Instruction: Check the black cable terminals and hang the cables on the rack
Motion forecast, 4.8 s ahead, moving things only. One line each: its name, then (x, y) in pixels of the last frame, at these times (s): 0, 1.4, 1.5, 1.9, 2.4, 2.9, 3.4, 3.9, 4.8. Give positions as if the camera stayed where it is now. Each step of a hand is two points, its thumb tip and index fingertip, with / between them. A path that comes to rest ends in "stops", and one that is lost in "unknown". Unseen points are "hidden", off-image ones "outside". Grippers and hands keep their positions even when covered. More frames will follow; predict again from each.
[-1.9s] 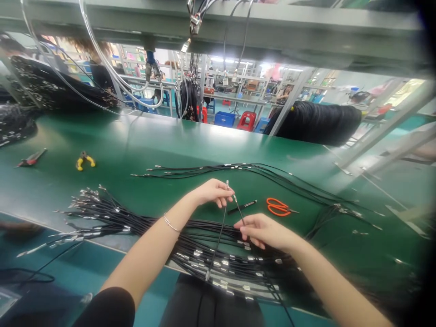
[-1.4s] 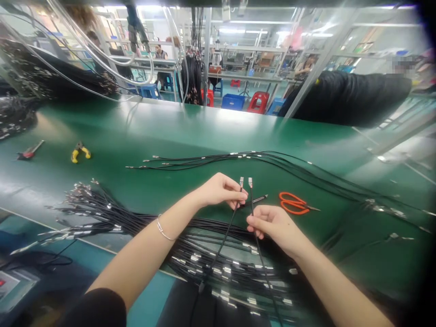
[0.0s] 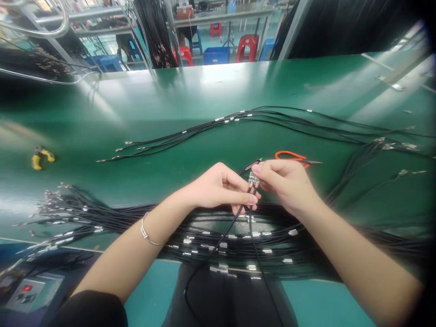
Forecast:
black cable with metal terminals: (186, 293) (189, 291) (189, 291) (189, 290) (191, 290) (234, 297) (186, 286) (185, 284) (184, 279)
slim black utility knife: (249, 168) (249, 168) (249, 168) (249, 168) (249, 168) (249, 168) (250, 167) (270, 132) (319, 182)
left hand: (258, 203)/(259, 205) (264, 205)/(262, 208) (264, 205)/(262, 208) (264, 206)/(265, 207) (263, 205)/(265, 207) (232, 151)/(232, 149) (253, 173)/(246, 175) (257, 173)/(249, 157) (261, 175)/(258, 158)
right hand: (252, 167)/(267, 186) (247, 173)/(265, 188) (248, 172)/(266, 188) (248, 173)/(267, 188) (247, 173)/(265, 191) (243, 178)/(229, 204) (266, 167)/(251, 161) (268, 148)/(264, 145) (265, 169)/(258, 161)

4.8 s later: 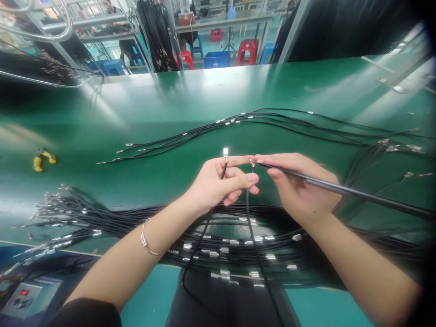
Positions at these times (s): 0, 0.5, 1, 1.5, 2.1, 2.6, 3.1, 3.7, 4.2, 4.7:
black cable with metal terminals: (184, 286) (183, 286) (187, 291) outside (213, 280) (216, 239) hidden hidden hidden hidden
black cable with metal terminals: hidden hidden hidden hidden hidden hidden hidden hidden (283, 108) (208, 265)
slim black utility knife: (324, 184) (325, 189) (246, 173) stops
left hand: (263, 178)/(259, 160) (262, 176)/(261, 161) (258, 172)/(253, 147) (137, 138)/(142, 122) outside (31, 178)/(41, 189) (166, 184)/(158, 200) (218, 143)/(218, 149) (169, 123)/(182, 129) (234, 196)/(234, 198)
right hand: (267, 171)/(260, 163) (271, 170)/(264, 159) (261, 162)/(257, 146) (280, 198)/(264, 194) (416, 177)/(426, 146) (371, 200)/(363, 183) (373, 204)/(378, 206) (289, 129)/(286, 129) unknown

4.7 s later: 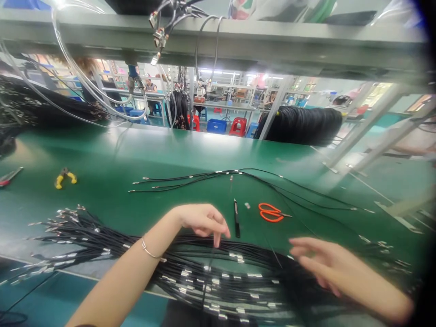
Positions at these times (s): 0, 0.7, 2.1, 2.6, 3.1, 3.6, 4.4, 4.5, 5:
black cable with metal terminals: (206, 286) (185, 301) (181, 307) (184, 302) (184, 303) (186, 300) (184, 299) (184, 299) (185, 295)
left hand: (229, 227)/(228, 231) (223, 203)/(221, 203) (247, 236)/(248, 225) (247, 238)/(249, 226) stops

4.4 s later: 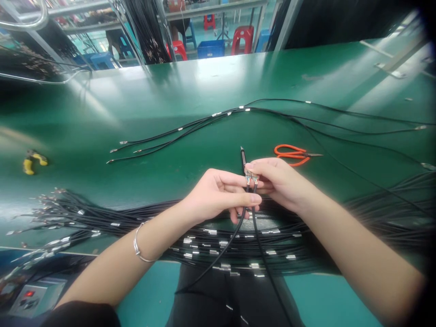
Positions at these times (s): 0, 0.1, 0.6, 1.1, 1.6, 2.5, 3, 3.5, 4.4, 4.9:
black cable with metal terminals: (176, 292) (176, 291) (176, 289) (175, 286) (184, 283) (177, 283) stops
left hand: (265, 201)/(267, 187) (265, 202)/(268, 187) (263, 204)/(267, 184) (264, 204)/(265, 188) (251, 176)/(246, 168) (260, 189)/(250, 193) (258, 189)/(250, 193) (258, 190)/(252, 189) (263, 195)/(254, 187) (262, 194)/(255, 191)
right hand: (242, 166)/(257, 184) (243, 166)/(256, 184) (248, 164)/(261, 181) (250, 164)/(264, 181) (242, 159)/(237, 182) (243, 176)/(244, 174) (245, 177)/(247, 176) (246, 176)/(243, 174) (243, 175)/(244, 175) (243, 176)/(248, 176)

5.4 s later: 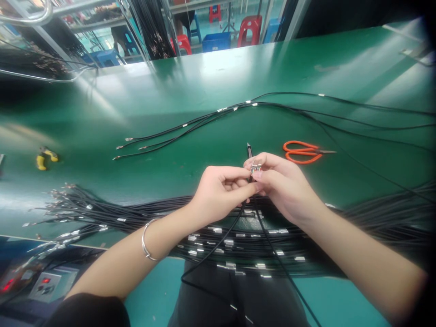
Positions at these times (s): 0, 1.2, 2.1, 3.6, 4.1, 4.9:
slim black utility knife: (250, 153) (250, 153) (250, 153) (341, 135) (320, 176) (316, 185)
left hand: (271, 191)/(261, 189) (273, 193)/(263, 187) (270, 192)/(261, 187) (266, 182)/(262, 171) (266, 182)/(258, 180) (266, 182)/(257, 179)
right hand: (250, 172)/(252, 173) (250, 174)/(255, 175) (249, 173)/(249, 172) (296, 127)/(302, 112) (271, 160)/(265, 161) (269, 165)/(254, 165)

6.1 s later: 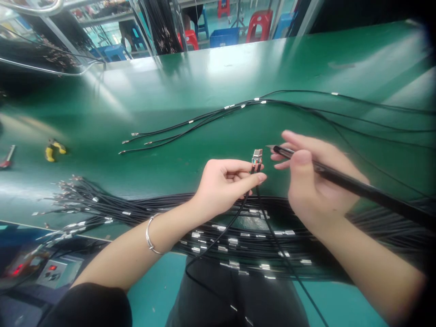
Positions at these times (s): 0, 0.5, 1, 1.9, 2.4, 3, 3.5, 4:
black cable with metal terminals: (189, 275) (207, 288) (223, 276) (335, 233) (329, 228) stops
slim black utility knife: (341, 179) (330, 188) (351, 218) (298, 142) (302, 143) stops
left hand: (275, 181)/(265, 172) (247, 151)/(246, 157) (282, 211)/(284, 191) (277, 210)/(284, 188) stops
right hand: (289, 155)/(281, 135) (264, 175)/(272, 188) (300, 203)/(312, 220) (257, 152)/(270, 165) (260, 156)/(273, 168) stops

